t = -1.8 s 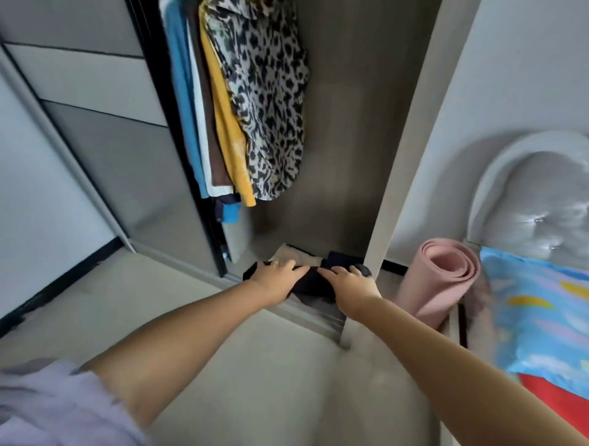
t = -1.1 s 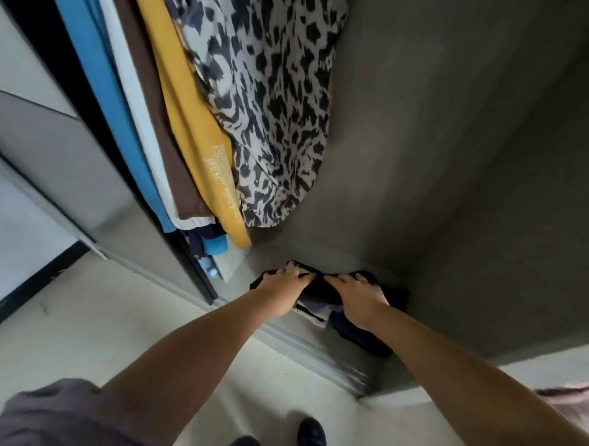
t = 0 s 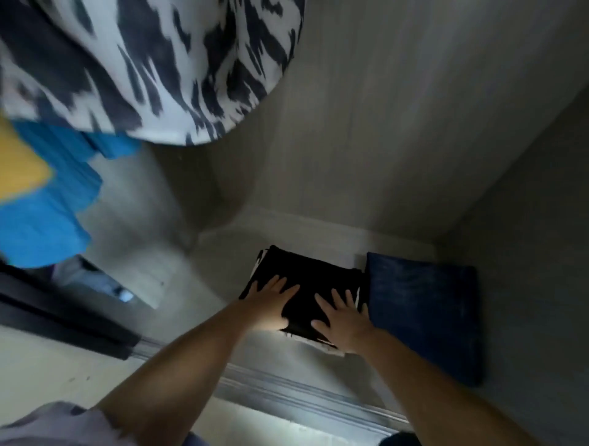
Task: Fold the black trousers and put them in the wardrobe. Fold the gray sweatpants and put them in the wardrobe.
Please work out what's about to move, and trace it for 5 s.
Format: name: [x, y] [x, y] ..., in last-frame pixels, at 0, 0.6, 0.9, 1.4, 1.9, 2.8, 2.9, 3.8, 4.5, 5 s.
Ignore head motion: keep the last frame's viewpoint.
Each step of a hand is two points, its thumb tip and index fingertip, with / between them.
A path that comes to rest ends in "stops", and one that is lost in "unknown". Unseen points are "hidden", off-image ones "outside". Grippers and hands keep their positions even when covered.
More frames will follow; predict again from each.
black trousers: [306, 292] [317, 313] [317, 313] [317, 313] hidden hidden hidden hidden hidden hidden
left hand: [285, 316]/[297, 281] [415, 49]/[374, 89] unknown
right hand: [311, 320]/[316, 292] [551, 79]/[529, 146] unknown

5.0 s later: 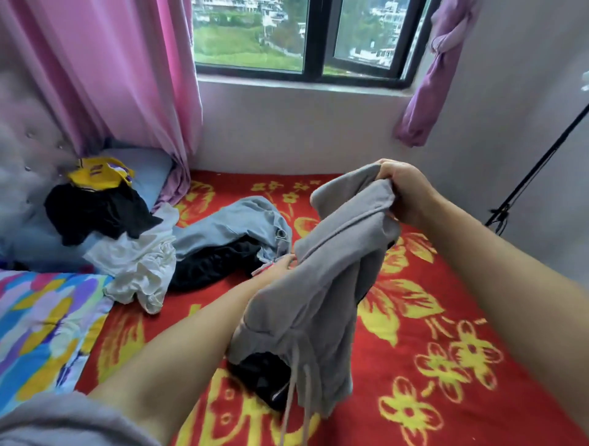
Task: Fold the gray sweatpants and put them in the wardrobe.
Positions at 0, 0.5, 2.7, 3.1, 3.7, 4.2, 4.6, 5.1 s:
gray sweatpants: [322, 290] [358, 288] [233, 305] [348, 397] [317, 388] [367, 397] [383, 387] [369, 399]
left hand: [254, 243]/[262, 241] [337, 290]/[347, 296] unknown
right hand: [377, 187]/[366, 181] [430, 169]/[423, 159] [319, 306]/[294, 317] outside [387, 367]/[401, 366] [456, 361]/[457, 350] [375, 401]/[366, 398] [336, 443]/[324, 435]

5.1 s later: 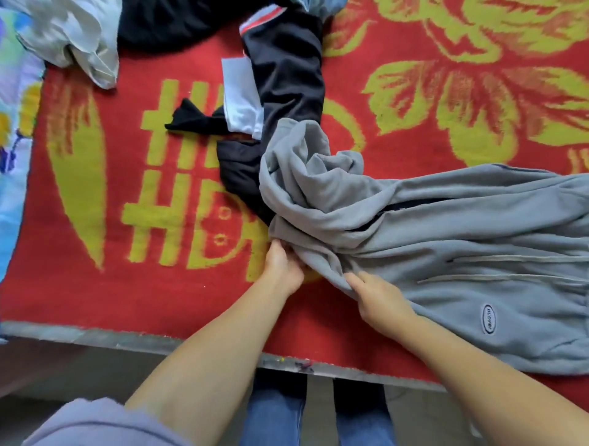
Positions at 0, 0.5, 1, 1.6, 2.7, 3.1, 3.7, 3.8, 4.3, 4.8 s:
gray sweatpants: [423, 253] [407, 262] [377, 276] [359, 281] [369, 238] [358, 258] [350, 253] [347, 252] [350, 252] [351, 247]
left hand: [287, 227]/[306, 229] [194, 206]/[207, 184] [156, 267]/[167, 266] [151, 244]/[131, 221] [182, 162]/[187, 157] [144, 191]/[143, 186] [206, 163]/[214, 163] [202, 163]/[208, 163] [215, 154]/[220, 155] [186, 117]/[171, 117]
right hand: [360, 291]/[346, 279] [360, 321]/[349, 315] [327, 312]/[329, 303] [335, 215]/[335, 200] [232, 132]/[224, 122] [363, 154]/[354, 139] [343, 193]/[345, 165] [348, 192]/[347, 173] [360, 165]/[355, 156] [344, 167]/[349, 147]

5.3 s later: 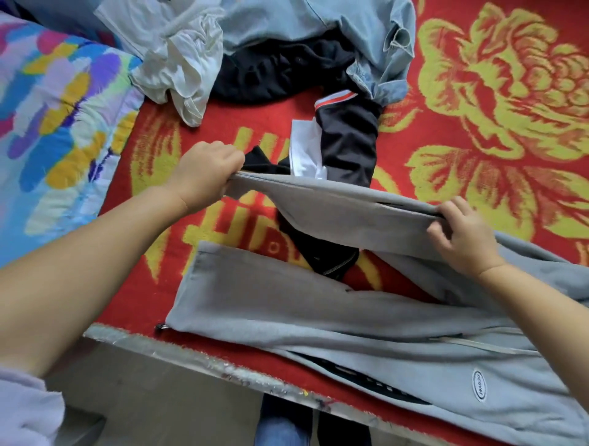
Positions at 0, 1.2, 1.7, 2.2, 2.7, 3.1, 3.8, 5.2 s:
gray sweatpants: [405, 303] [377, 327] [428, 348] [418, 355] [422, 348] [412, 354] [347, 335] [447, 368]
left hand: [224, 178]/[226, 173] [458, 338]/[451, 334] [450, 367]/[461, 369] [397, 419]/[413, 380] [369, 391]/[373, 365] [312, 390]/[326, 388] [222, 286]/[214, 288] [317, 354]/[323, 350]
right hand: [431, 219]/[435, 219] [557, 297]/[531, 271] outside outside outside [418, 406]/[406, 378] [283, 353]/[273, 325] [399, 325]/[418, 315]

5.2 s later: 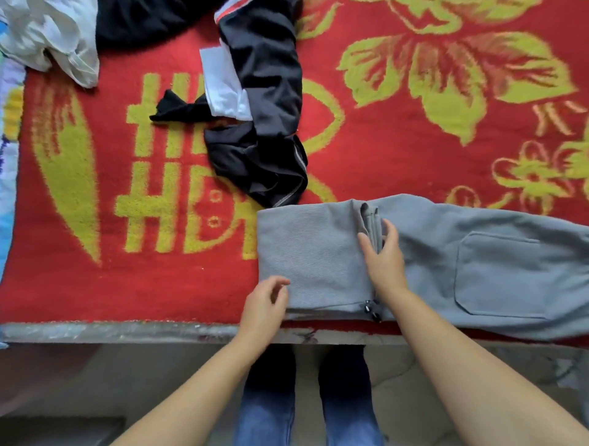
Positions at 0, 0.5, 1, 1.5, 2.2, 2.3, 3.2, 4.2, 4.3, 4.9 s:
gray sweatpants: [414, 262] [412, 268] [370, 254] [405, 263] [518, 277] [504, 276] [501, 272] [486, 273] [484, 270] [499, 275]
left hand: [282, 288]/[288, 283] [275, 309]/[264, 277] [259, 338]/[267, 326] [288, 256]/[277, 249] [470, 244]/[467, 209] [437, 223]/[429, 190] [401, 226]/[400, 222] [392, 198]/[384, 200] [406, 199]/[394, 189] [423, 229]/[412, 230]
right hand: [360, 235]/[380, 222] [365, 239]/[379, 213] [274, 209]/[277, 210] [358, 263]/[373, 237] [531, 248]/[530, 241] [508, 262]/[535, 247] [419, 310]/[410, 324] [421, 321]/[414, 326] [407, 322]/[395, 332] [399, 304]/[435, 276]

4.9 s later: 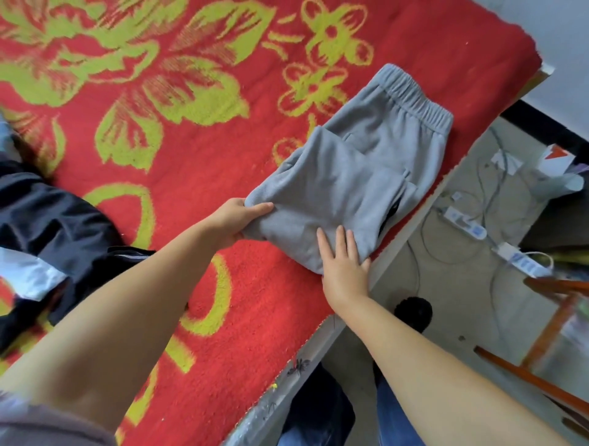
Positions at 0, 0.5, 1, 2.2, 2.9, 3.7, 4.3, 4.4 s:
gray sweatpants: [354, 179] [367, 158] [387, 152] [373, 150] [81, 53] hidden hidden hidden
left hand: [275, 206]/[272, 214] [306, 71]/[309, 81] [357, 124]/[326, 137] [349, 207]/[360, 178] [10, 118]/outside unknown
right hand: [326, 269]/[323, 224] [420, 164]/[407, 161] [423, 147]/[464, 152] [400, 190]/[375, 160] [132, 41]/outside unknown

